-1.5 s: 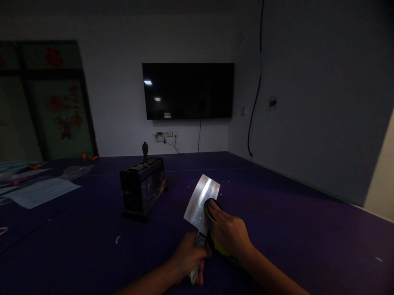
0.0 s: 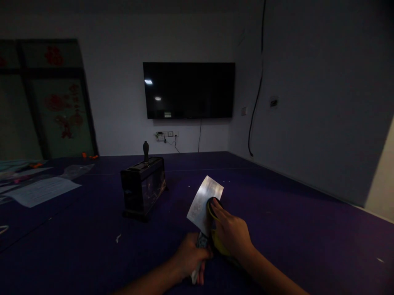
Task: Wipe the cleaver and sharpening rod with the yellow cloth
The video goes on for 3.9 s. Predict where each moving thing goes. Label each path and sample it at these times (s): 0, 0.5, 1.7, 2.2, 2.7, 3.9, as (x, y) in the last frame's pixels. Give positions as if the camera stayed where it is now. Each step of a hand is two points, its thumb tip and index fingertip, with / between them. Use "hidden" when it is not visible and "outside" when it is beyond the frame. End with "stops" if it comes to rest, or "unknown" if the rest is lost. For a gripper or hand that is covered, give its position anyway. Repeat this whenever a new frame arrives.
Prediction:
steel cleaver with marbled handle: (204, 210) (208, 214) (210, 214) (213, 214) (210, 213) (214, 217)
yellow and dark grey cloth: (216, 234) (217, 235) (220, 234) (222, 233) (226, 231) (229, 230)
left hand: (213, 255)/(211, 253) (215, 261)/(212, 259) (212, 263)/(213, 260) (212, 266)/(215, 261) (212, 262)/(212, 254) (213, 266)/(213, 261)
right hand: (221, 222)/(210, 207) (219, 222)/(206, 205) (224, 216)/(216, 201) (225, 217)/(213, 201) (230, 210)/(223, 194) (235, 206)/(230, 188)

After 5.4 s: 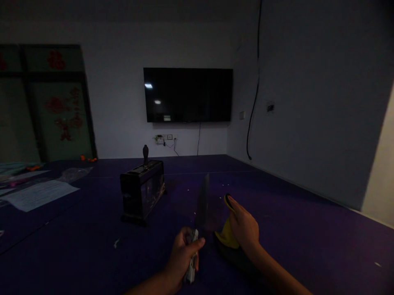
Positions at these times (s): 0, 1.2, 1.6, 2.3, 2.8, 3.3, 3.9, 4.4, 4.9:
steel cleaver with marbled handle: (201, 213) (206, 215) (203, 213) (199, 212) (193, 211) (197, 212) (204, 215) (201, 214) (204, 215)
yellow and dark grey cloth: (228, 234) (229, 247) (226, 244) (223, 225) (213, 221) (213, 221) (220, 223) stops
left hand: (203, 237)/(195, 238) (207, 237)/(208, 248) (204, 234)/(200, 253) (203, 232)/(196, 257) (198, 226)/(193, 249) (203, 232)/(195, 255) (208, 240)/(198, 261) (207, 239)/(199, 256) (208, 242)/(198, 261)
right hand: (232, 211)/(227, 197) (218, 214)/(215, 215) (217, 210)/(213, 211) (223, 220)/(206, 210) (218, 230)/(203, 227) (220, 227)/(204, 219) (223, 220)/(210, 202) (222, 221)/(209, 211) (225, 218)/(211, 202)

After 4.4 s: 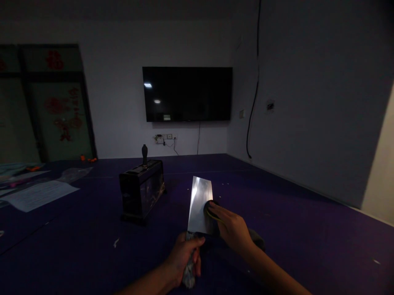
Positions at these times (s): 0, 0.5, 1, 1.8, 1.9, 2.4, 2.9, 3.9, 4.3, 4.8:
steel cleaver with marbled handle: (199, 213) (202, 214) (202, 214) (204, 215) (203, 215) (202, 215) (210, 219) (208, 219) (205, 216) (209, 221)
yellow and dark grey cloth: (216, 221) (218, 222) (218, 221) (221, 223) (221, 223) (219, 224) (228, 226) (225, 227) (216, 217) (227, 227)
left hand: (205, 238)/(197, 255) (206, 241)/(196, 260) (206, 241)/(195, 260) (207, 241)/(195, 261) (206, 241)/(195, 261) (205, 240)/(195, 259) (210, 247)/(195, 264) (209, 248)/(195, 264) (207, 246)/(197, 259) (208, 251)/(195, 264)
right hand: (221, 220)/(207, 210) (223, 217)/(210, 201) (225, 219)/(211, 205) (224, 215)/(213, 196) (224, 216)/(211, 197) (222, 218)/(209, 203) (231, 209)/(221, 192) (229, 214)/(219, 193) (223, 219)/(212, 203) (230, 210)/(220, 196)

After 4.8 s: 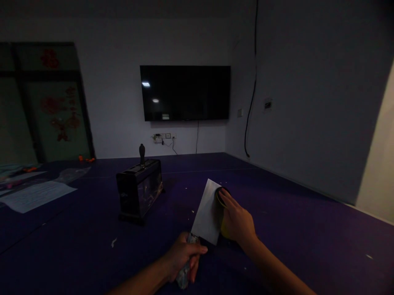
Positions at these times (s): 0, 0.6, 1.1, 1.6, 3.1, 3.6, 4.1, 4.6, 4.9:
steel cleaver with marbled handle: (207, 219) (206, 216) (207, 217) (207, 219) (207, 217) (204, 215) (202, 213) (205, 217) (205, 220)
left hand: (207, 249)/(193, 262) (205, 244)/(195, 255) (206, 246)/(196, 257) (206, 248)/(193, 262) (207, 245)/(193, 262) (205, 244)/(192, 259) (203, 241)/(194, 254) (204, 247)/(193, 259) (204, 251)/(190, 264)
right hand: (228, 209)/(218, 194) (225, 212)/(214, 198) (227, 210)/(216, 197) (229, 208)/(219, 195) (226, 210)/(217, 195) (224, 212)/(214, 199) (222, 216)/(211, 203) (226, 210)/(217, 198) (228, 207)/(220, 194)

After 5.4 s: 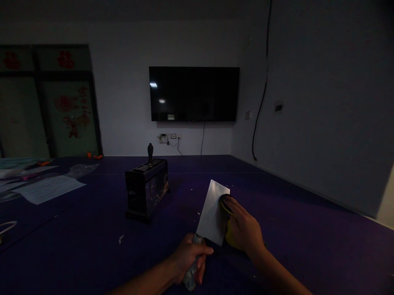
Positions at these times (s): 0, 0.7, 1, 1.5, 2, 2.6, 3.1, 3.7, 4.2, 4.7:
steel cleaver with marbled handle: (212, 220) (211, 218) (214, 222) (213, 221) (204, 212) (203, 210) (209, 216) (215, 221) stops
yellow and dark grey cloth: (230, 231) (227, 230) (233, 231) (232, 231) (218, 223) (213, 224) (218, 221) (231, 232) (236, 232) (231, 233)
left hand: (213, 249)/(199, 264) (210, 245)/(200, 259) (212, 251)/(199, 264) (213, 250)/(200, 263) (207, 238)/(201, 252) (206, 233)/(200, 248) (210, 244)/(201, 258) (213, 252)/(201, 265) (215, 255)/(201, 266) (214, 251)/(202, 263)
right hand: (233, 216)/(223, 201) (231, 218)/(218, 204) (235, 213)/(226, 199) (233, 215)/(223, 200) (226, 229)/(209, 214) (224, 237)/(204, 229) (226, 228)/(209, 213) (232, 217)/(219, 199) (236, 212)/(225, 195) (232, 218)/(217, 204)

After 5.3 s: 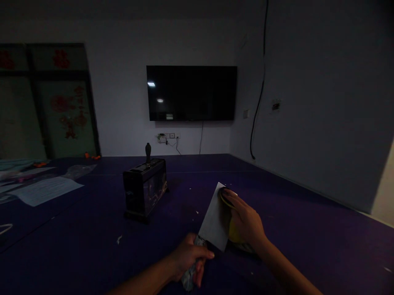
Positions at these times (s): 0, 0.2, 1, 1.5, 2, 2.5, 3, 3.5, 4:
steel cleaver with marbled handle: (215, 224) (216, 224) (214, 223) (211, 220) (207, 209) (208, 210) (215, 215) (218, 224) (220, 227)
yellow and dark grey cloth: (234, 231) (234, 231) (233, 231) (227, 233) (209, 223) (206, 223) (214, 220) (229, 234) (237, 232)
left hand: (212, 256)/(201, 264) (212, 256)/(199, 265) (212, 255)/(198, 266) (209, 249)/(201, 260) (208, 241)/(199, 255) (208, 243)/(200, 254) (213, 254)/(202, 264) (215, 259)/(205, 266) (218, 265)/(203, 268)
right hand: (234, 210)/(221, 196) (234, 211)/(222, 196) (233, 211)/(221, 197) (226, 222)/(210, 209) (218, 237)/(198, 225) (214, 238)/(195, 228) (221, 228)/(202, 213) (229, 218)/(213, 202) (236, 209)/(225, 192)

